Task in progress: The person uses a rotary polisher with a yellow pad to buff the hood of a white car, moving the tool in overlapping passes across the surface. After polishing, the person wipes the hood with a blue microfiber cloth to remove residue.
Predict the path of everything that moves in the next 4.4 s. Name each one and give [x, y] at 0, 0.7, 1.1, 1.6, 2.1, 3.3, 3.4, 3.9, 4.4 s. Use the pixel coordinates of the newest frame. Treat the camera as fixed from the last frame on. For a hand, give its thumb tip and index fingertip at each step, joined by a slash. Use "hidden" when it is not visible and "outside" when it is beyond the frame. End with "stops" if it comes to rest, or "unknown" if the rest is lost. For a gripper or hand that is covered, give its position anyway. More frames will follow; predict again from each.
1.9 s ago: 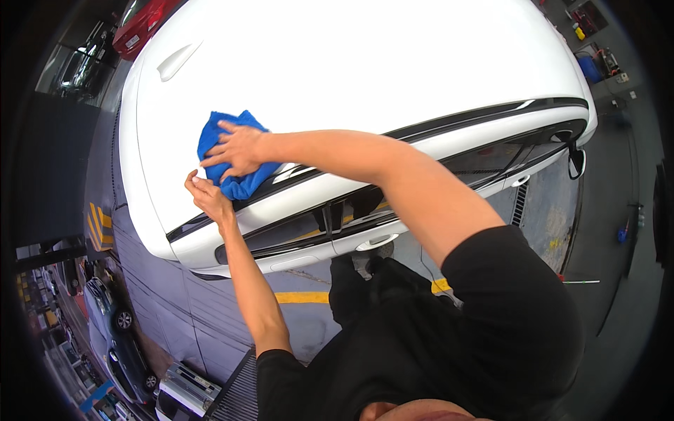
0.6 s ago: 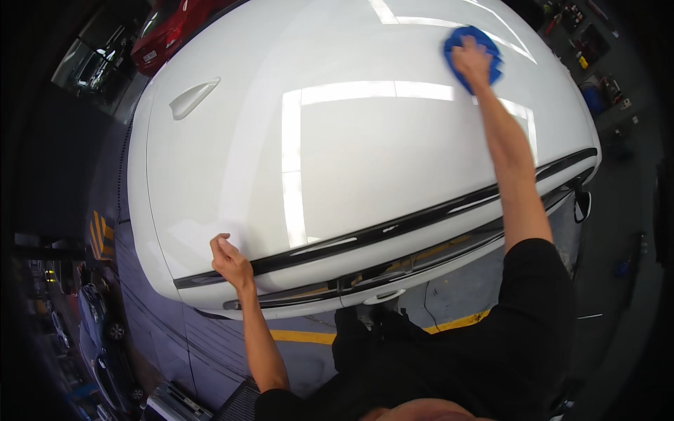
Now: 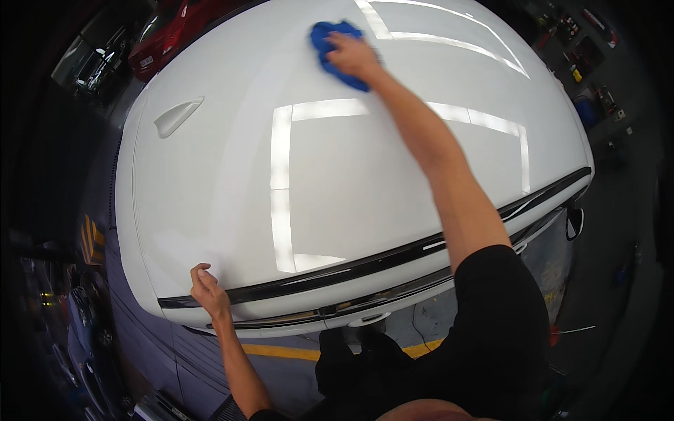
blue microfiber cloth: [341, 54] [227, 101] [456, 77] [252, 166] [546, 157] [159, 262] [155, 264] [177, 276] [383, 248]
small white bottle: [209, 273] [221, 259] [212, 264] [215, 250] [215, 242] [241, 360] [243, 361] [244, 372] [252, 321]
left hand: [201, 270]/[210, 269] [213, 257]/[220, 252] [203, 262]/[213, 257] [210, 248]/[213, 239] [212, 241]/[214, 232] [237, 359]/[235, 351] [238, 360]/[236, 351] [241, 371]/[240, 361] [250, 318]/[246, 306]
right hand: [330, 55]/[329, 38] [206, 118]/[210, 97] [451, 76]/[450, 58] [234, 194]/[230, 164] [545, 173]/[546, 146] [163, 273]/[159, 276] [158, 277]/[155, 278] [184, 300]/[174, 293] [390, 269]/[360, 261]

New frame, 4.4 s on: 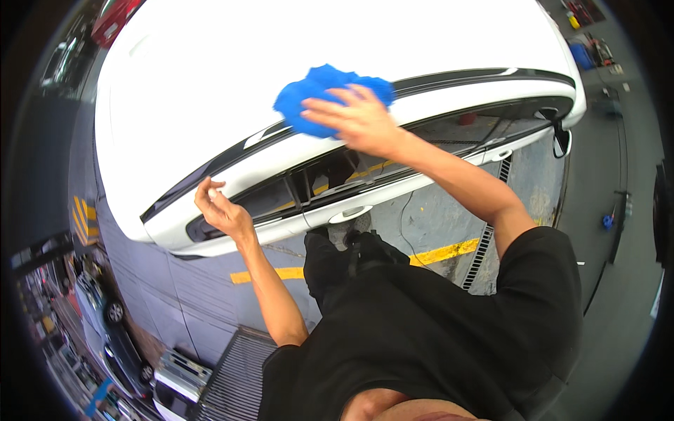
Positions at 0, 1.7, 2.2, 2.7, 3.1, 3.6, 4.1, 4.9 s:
blue microfiber cloth: [331, 100] [424, 34] [428, 45] [398, 44] [324, 23] outside outside outside
small white bottle: [214, 194] [211, 139] [224, 127] [229, 135] [217, 137] hidden hidden hidden
left hand: [211, 190]/[208, 180] [209, 135]/[217, 143] [220, 120]/[228, 129] [226, 130]/[233, 135] [215, 133]/[221, 136] [229, 133]/[234, 134] [224, 136]/[233, 140] [230, 138]/[234, 140]
right hand: [342, 124]/[308, 112] [400, 31]/[419, 19] [396, 44]/[430, 32] [362, 53]/[387, 29] [315, 41]/[304, 20] [253, 12]/outside outside [208, 7]/outside

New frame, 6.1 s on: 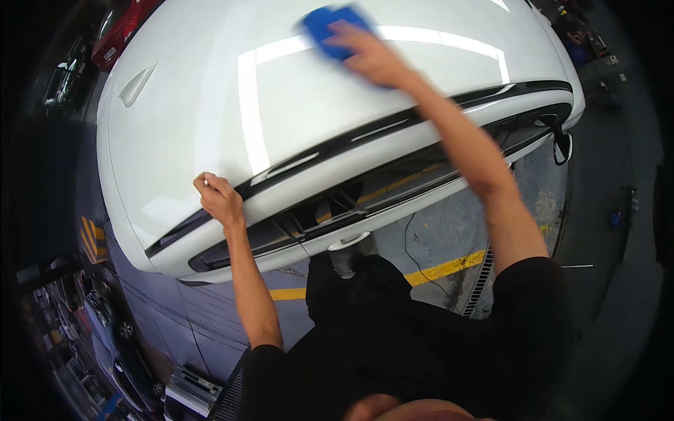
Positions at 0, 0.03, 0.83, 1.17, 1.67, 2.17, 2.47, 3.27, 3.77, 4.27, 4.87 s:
blue microfiber cloth: [339, 34] [374, 27] [455, 90] [556, 91] [530, 88] [490, 87] [457, 88] [532, 79] [561, 61] [578, 75] [473, 220]
small white bottle: [206, 181] [205, 181] [201, 180] [207, 159] hidden hidden hidden hidden hidden hidden hidden
left hand: [209, 173]/[211, 176] [209, 172]/[211, 175] [202, 170]/[203, 170] [210, 154]/[211, 152] unknown
right hand: [347, 63]/[329, 44] [381, 51]/[366, 31] [465, 119]/[452, 93] [558, 96]/[559, 81] unknown

